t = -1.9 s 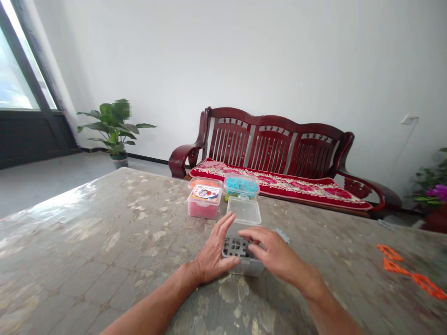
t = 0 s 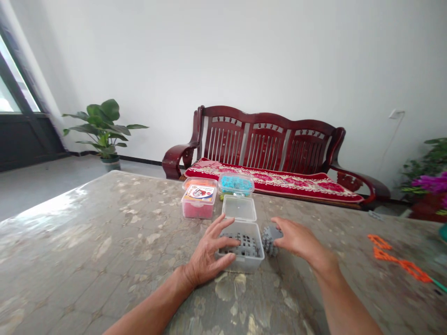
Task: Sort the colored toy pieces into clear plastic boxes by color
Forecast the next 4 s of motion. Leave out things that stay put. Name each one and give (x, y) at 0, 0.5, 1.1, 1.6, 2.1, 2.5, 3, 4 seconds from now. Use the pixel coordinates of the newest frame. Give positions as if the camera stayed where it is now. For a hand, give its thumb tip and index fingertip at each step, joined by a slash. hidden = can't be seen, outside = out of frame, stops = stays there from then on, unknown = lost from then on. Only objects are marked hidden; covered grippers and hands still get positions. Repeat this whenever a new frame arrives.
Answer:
grey toothed toy tile: (274, 232) (255, 229) (246, 241) (248, 241) (248, 241) hidden hidden hidden
grey toothed toy tile with holes: hidden (268, 232) (272, 232) (274, 232) (275, 228) (234, 238) (227, 244) (230, 239)
left hand: (234, 256)/(239, 246) (235, 257)/(236, 225) (234, 257)/(239, 231) (235, 258)/(236, 224) (237, 260)/(233, 220) stops
right hand: (279, 241)/(270, 222) (263, 239)/(250, 220) (250, 244)/(246, 254) (281, 243)/(271, 227) (279, 233)/(271, 226) (241, 242)/(231, 229) (234, 244)/(228, 251) (276, 234)/(269, 220)

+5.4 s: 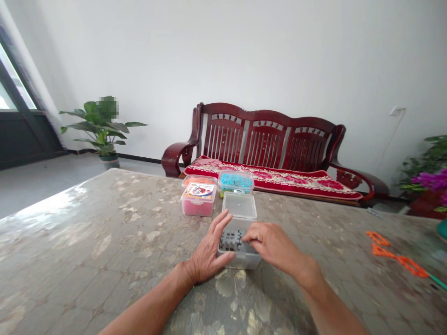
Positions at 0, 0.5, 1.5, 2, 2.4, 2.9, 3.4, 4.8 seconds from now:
grey toothed toy tile: hidden (274, 232) (268, 229) (265, 228) (265, 224) (265, 219) (265, 214) (248, 238)
right hand: (254, 241)/(241, 245) (277, 234)/(270, 220) (279, 233)/(269, 227) (260, 236)/(258, 225) (255, 231)/(254, 229) (256, 232)/(252, 224) (268, 222)/(267, 200) (282, 247)/(273, 233)

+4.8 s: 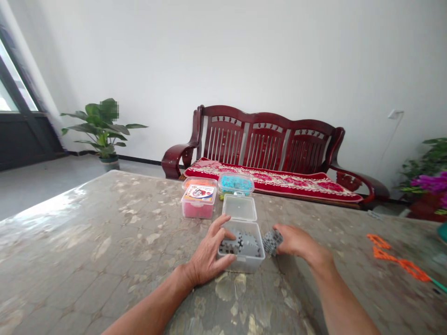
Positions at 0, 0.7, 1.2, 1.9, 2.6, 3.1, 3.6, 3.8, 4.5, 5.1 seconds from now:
grey toothed toy tile with holes: (274, 238) (234, 237) (230, 239) (228, 241) (230, 240) hidden hidden hidden hidden hidden
grey toothed toy tile with holes: hidden hidden hidden hidden hidden hidden hidden (274, 236) (252, 233) (250, 241)
left hand: (236, 256)/(234, 242) (238, 265)/(226, 215) (238, 265)/(227, 216) (238, 263)/(228, 216) (238, 262)/(232, 220) (239, 264)/(236, 239) (240, 262)/(236, 242) (239, 263)/(237, 235) unknown
right hand: (282, 250)/(273, 235) (245, 248)/(232, 224) (242, 244)/(230, 232) (239, 242)/(229, 241) (255, 238)/(246, 240) (257, 245)/(248, 251) unknown

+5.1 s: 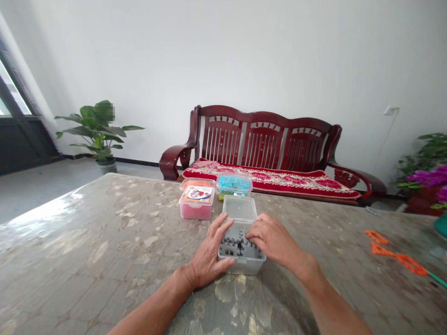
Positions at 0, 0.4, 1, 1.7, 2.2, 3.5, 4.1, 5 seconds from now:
grey toothed toy tile with holes: hidden (270, 236) (257, 220) (232, 236) stops
grey toothed toy tile: hidden hidden hidden hidden (270, 238) (249, 248) (250, 250) hidden
grey toothed toy tile: hidden hidden hidden hidden hidden hidden (269, 239) (249, 238)
left hand: (236, 262)/(233, 223) (237, 260)/(234, 241) (236, 261)/(229, 218) stops
right hand: (252, 234)/(246, 240) (273, 243)/(268, 231) (260, 228)/(252, 212) (245, 229)/(237, 227) (276, 251)/(268, 236) (256, 245)/(244, 248) (274, 251)/(265, 236) (258, 236)/(246, 236)

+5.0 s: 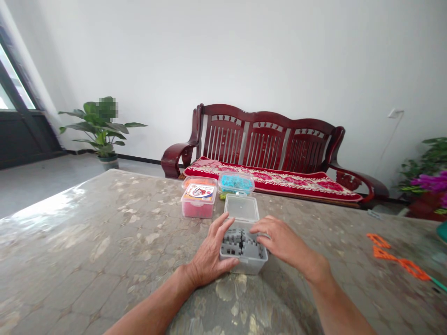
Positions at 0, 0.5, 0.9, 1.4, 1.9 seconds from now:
grey toothed toy tile: hidden (270, 240) (260, 241) (241, 242) (231, 243)
left hand: (239, 262)/(234, 220) (240, 262)/(233, 219) (240, 264)/(232, 218) (242, 272)/(228, 215) (243, 271)/(230, 216)
right hand: (259, 237)/(248, 236) (273, 248)/(267, 230) unknown

